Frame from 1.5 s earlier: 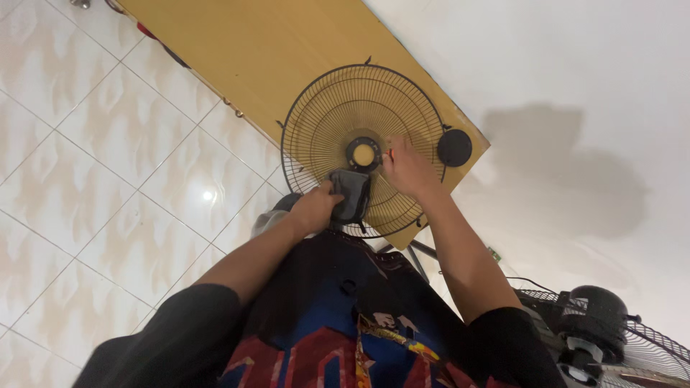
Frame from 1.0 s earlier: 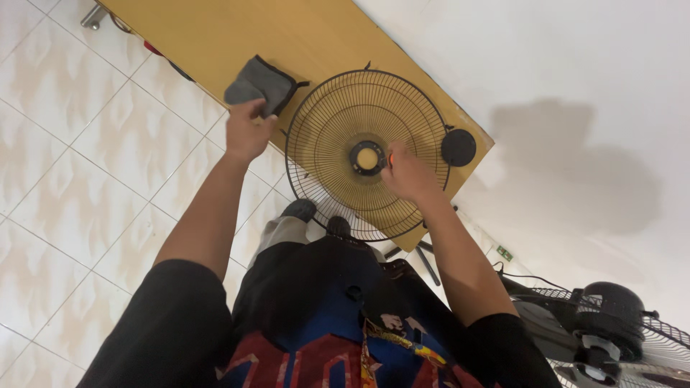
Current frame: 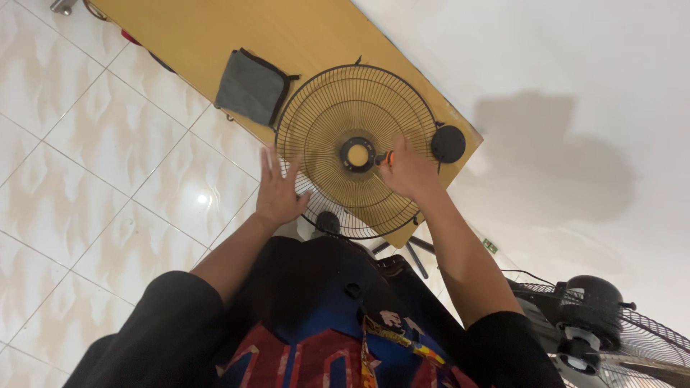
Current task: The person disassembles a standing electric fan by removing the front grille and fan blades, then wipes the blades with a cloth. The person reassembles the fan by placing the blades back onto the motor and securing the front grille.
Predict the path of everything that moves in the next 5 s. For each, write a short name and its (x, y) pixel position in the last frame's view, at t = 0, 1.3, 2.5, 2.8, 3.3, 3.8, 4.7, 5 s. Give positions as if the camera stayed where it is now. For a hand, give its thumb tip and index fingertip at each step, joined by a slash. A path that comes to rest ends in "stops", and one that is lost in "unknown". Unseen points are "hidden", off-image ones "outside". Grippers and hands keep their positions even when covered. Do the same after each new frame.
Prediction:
orange and black screwdriver: (385, 158) (389, 175) (370, 160) (364, 142) (367, 139) (359, 133) (357, 140) (350, 139)
left hand: (310, 192)/(297, 155) (307, 200)/(292, 167) (313, 202)/(287, 161) (313, 204)/(290, 163) (311, 204)/(293, 168) (313, 203)/(295, 165) (316, 205)/(293, 166) (319, 204)/(293, 167)
right hand: (382, 162)/(397, 143) (393, 181)/(404, 184) (372, 168)/(370, 152) (368, 144)/(363, 137) (364, 141)/(373, 124) (355, 130)/(371, 130) (353, 136)/(368, 131) (348, 143)/(359, 128)

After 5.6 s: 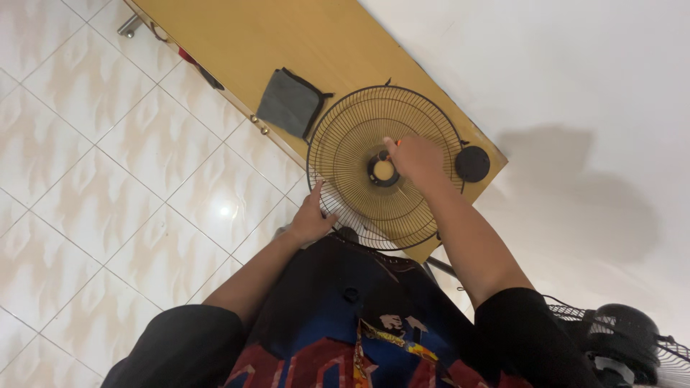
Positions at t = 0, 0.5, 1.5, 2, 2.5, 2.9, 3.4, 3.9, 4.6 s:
orange and black screwdriver: (395, 145) (395, 183) (409, 186) (407, 186) (416, 172) (405, 155) (399, 154) (408, 142) (413, 156)
right hand: (385, 141)/(405, 157) (402, 194)/(404, 190) (414, 201)/(417, 189) (411, 198)/(414, 187) (426, 186)/(421, 165) (401, 157)/(413, 146) (401, 161)/(407, 147) (395, 146)/(409, 141) (410, 151)/(429, 155)

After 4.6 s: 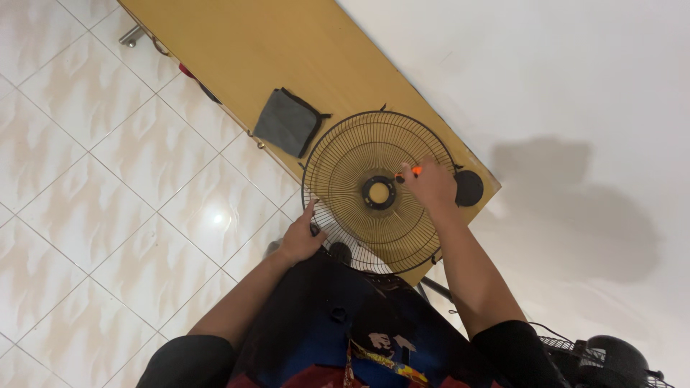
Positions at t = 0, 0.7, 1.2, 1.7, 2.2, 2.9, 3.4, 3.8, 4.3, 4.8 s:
orange and black screwdriver: (408, 175) (406, 172) (417, 175) (415, 190) (369, 160) (375, 160) (442, 174) (468, 227) (449, 224) (453, 225)
left hand: (325, 234)/(311, 197) (326, 234)/(311, 199) (325, 234)/(310, 199) (327, 234)/(312, 199) (327, 235)/(312, 198) (327, 239)/(314, 203) (316, 232)/(306, 196) (316, 224)/(308, 188) (316, 229)/(308, 192) (316, 212)/(309, 179)
right hand: (405, 169)/(423, 174) (396, 165)/(404, 170) (406, 173)/(403, 172) (404, 192)/(400, 189) (410, 189)/(414, 177) (386, 192)/(387, 183) (425, 206)/(427, 201) (449, 255)/(449, 248) (434, 252)/(432, 247) (427, 256)/(431, 250)

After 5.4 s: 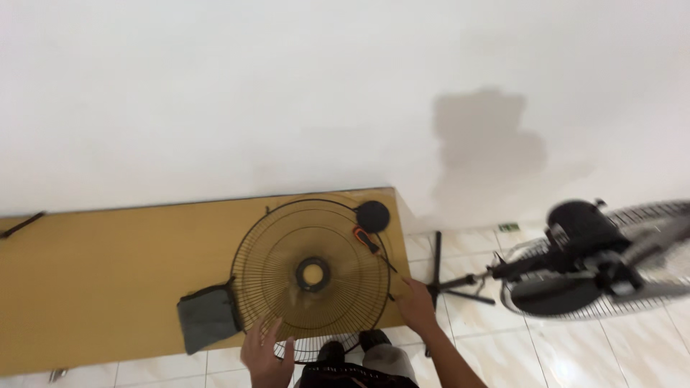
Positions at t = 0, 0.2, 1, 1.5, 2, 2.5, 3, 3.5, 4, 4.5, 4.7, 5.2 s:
black three-blade fan propeller: (612, 274) (612, 274) (612, 274) (612, 274) (612, 274) (612, 274) (612, 274) (632, 257) (632, 256) outside (680, 257) (634, 247)
round gray blade cap nut: (622, 288) (622, 288) (622, 288) (622, 288) (622, 288) (622, 288) (622, 288) (675, 284) (665, 280) (665, 270) (662, 266) (659, 265)
left hand: (291, 338)/(277, 318) (329, 318)/(321, 291) (525, 324)/(521, 282) (616, 344)/(613, 304) (625, 286)/(629, 257) (588, 278)/(584, 245) (615, 267)/(592, 246) (593, 256)/(569, 266) (585, 257)/(567, 263) (591, 250)/(571, 254) stops
right hand: (397, 296)/(404, 278) (402, 305)/(410, 279) (572, 347)/(597, 320) (617, 372)/(627, 348) (621, 338)/(625, 317) (613, 286)/(613, 268) (637, 261)/(633, 238) (591, 275)/(581, 260) (644, 284)/(642, 268) (684, 244)/(683, 233) (679, 247)/(679, 238) (664, 260)/(660, 252)

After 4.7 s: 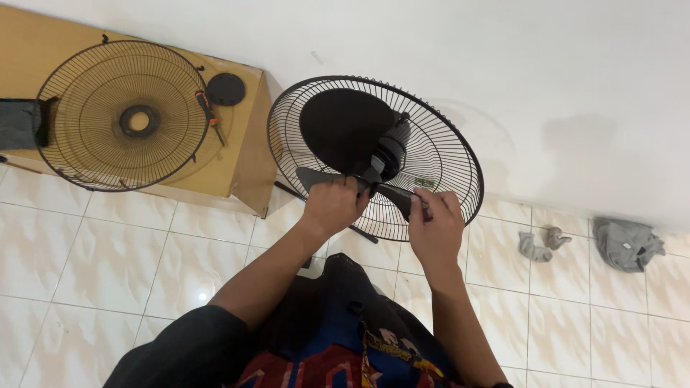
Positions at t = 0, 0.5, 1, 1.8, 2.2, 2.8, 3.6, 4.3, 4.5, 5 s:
black three-blade fan propeller: (363, 176) (362, 176) (366, 172) (368, 179) (389, 173) (380, 170) (384, 173) (381, 170) (381, 172) (392, 177)
round gray blade cap nut: (358, 186) (357, 186) (360, 182) (360, 193) (367, 189) (372, 187) (383, 186) (382, 188) (386, 186) (391, 192)
left hand: (367, 192)/(350, 191) (365, 191)/(349, 191) (366, 189)/(350, 188) (365, 199)/(349, 204) (359, 191)/(355, 199) (369, 189)/(360, 197) (379, 191)/(364, 191) (367, 189)/(386, 173) (362, 194)/(387, 177) (375, 239)/(371, 186)
right hand: (414, 197)/(417, 189) (410, 212)/(412, 205) (408, 216)/(410, 208) (449, 202)/(457, 192) (423, 155)/(436, 139) (403, 177)/(423, 156) (388, 208)/(388, 202) (374, 201)/(381, 190) (375, 201)/(383, 189) (380, 194)/(393, 194)

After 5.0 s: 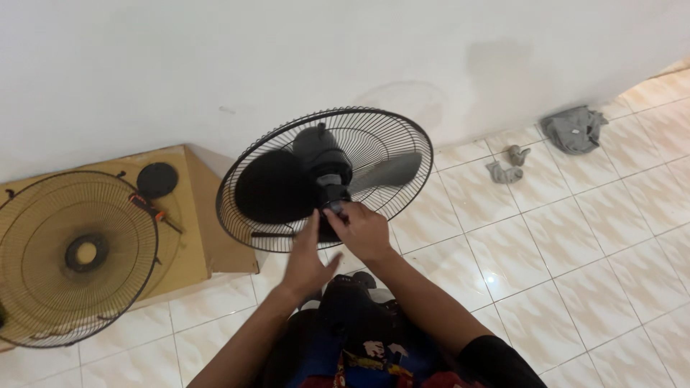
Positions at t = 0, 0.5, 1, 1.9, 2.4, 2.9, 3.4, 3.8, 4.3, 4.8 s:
left hand: (343, 256)/(317, 210) (322, 229)/(327, 201) (322, 225)/(329, 182) (333, 243)/(329, 224) (319, 231)/(309, 188) (347, 264)/(345, 251) (336, 242)/(326, 217) (337, 249)/(318, 209) (320, 247)/(295, 203) (325, 245)/(323, 226)
right hand: (328, 213)/(341, 208) (330, 212)/(343, 212) (329, 216)/(341, 207) (325, 214)/(339, 208) (325, 216)/(338, 209) (324, 214)/(335, 207) (320, 215)/(337, 217) (334, 206)/(331, 224) stops

